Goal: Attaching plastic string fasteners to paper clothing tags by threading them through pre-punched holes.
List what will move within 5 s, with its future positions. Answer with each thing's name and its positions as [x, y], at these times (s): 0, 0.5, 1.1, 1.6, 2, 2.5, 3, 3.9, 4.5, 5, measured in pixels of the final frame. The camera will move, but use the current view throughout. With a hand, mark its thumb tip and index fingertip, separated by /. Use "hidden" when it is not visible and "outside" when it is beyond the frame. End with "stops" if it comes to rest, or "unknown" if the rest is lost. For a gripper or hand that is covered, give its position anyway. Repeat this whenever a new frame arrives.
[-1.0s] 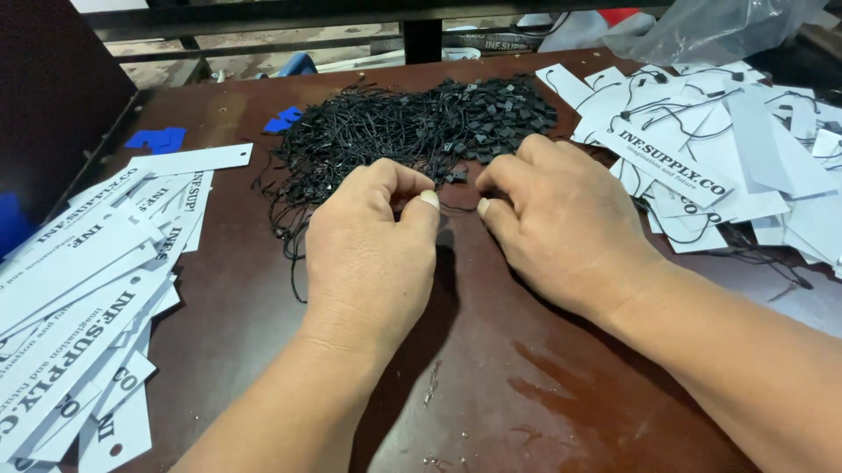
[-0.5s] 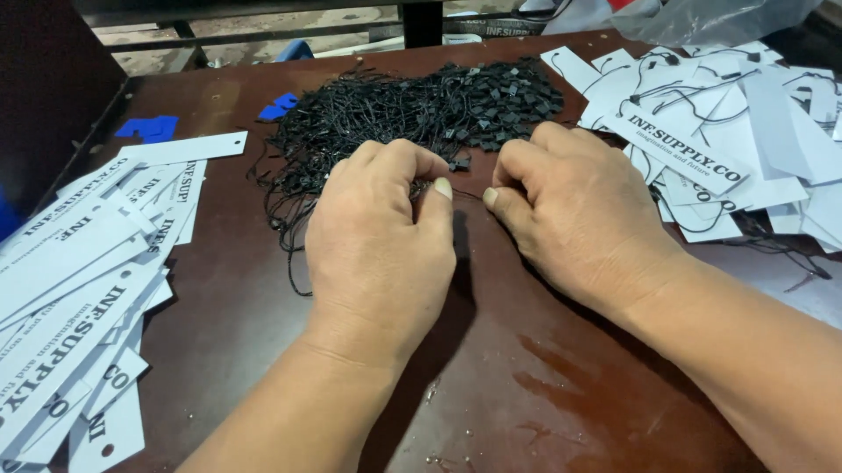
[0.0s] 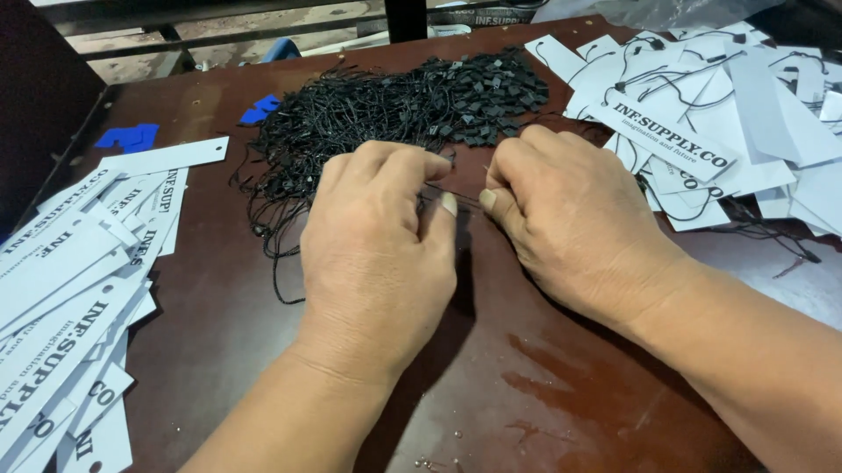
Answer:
small bunch of black string fasteners: [467, 201] [554, 166] [576, 161] [528, 158] [583, 174] [579, 173] [587, 168] [454, 228] [475, 217] [473, 201]
left hand: [441, 201]/[440, 179] [423, 175]/[435, 170] [317, 130]/[341, 121] [488, 216]/[501, 196] [426, 170]/[444, 163] [421, 170]/[431, 173] [359, 162]/[370, 157] [445, 166]/[442, 167] [465, 182]/[462, 199] [457, 203]/[469, 194]
right hand: [488, 192]/[505, 196] [613, 89]/[607, 106] [662, 92]/[659, 86] [562, 115]/[558, 136] [633, 98]/[626, 103] [625, 100]/[616, 97] [657, 106]/[644, 85] [477, 236]/[467, 161] [468, 217]/[480, 227] [490, 200]/[490, 204]

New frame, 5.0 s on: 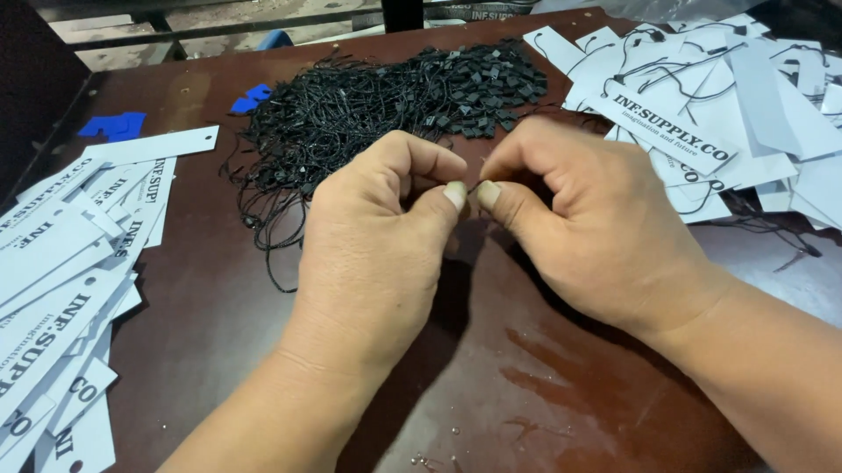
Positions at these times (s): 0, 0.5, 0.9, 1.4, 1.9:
small bunch of black string fasteners: [471, 192] [476, 204] [476, 208] [514, 204] [521, 207]
left hand: [454, 194]/[467, 184] [471, 178]/[467, 159] [465, 190]/[465, 176] [448, 168]/[449, 162] [438, 160]/[448, 152]
right hand: [488, 190]/[488, 195] [459, 219]/[469, 198] [466, 217]/[473, 218] [507, 151]/[516, 173] [514, 148]/[521, 172]

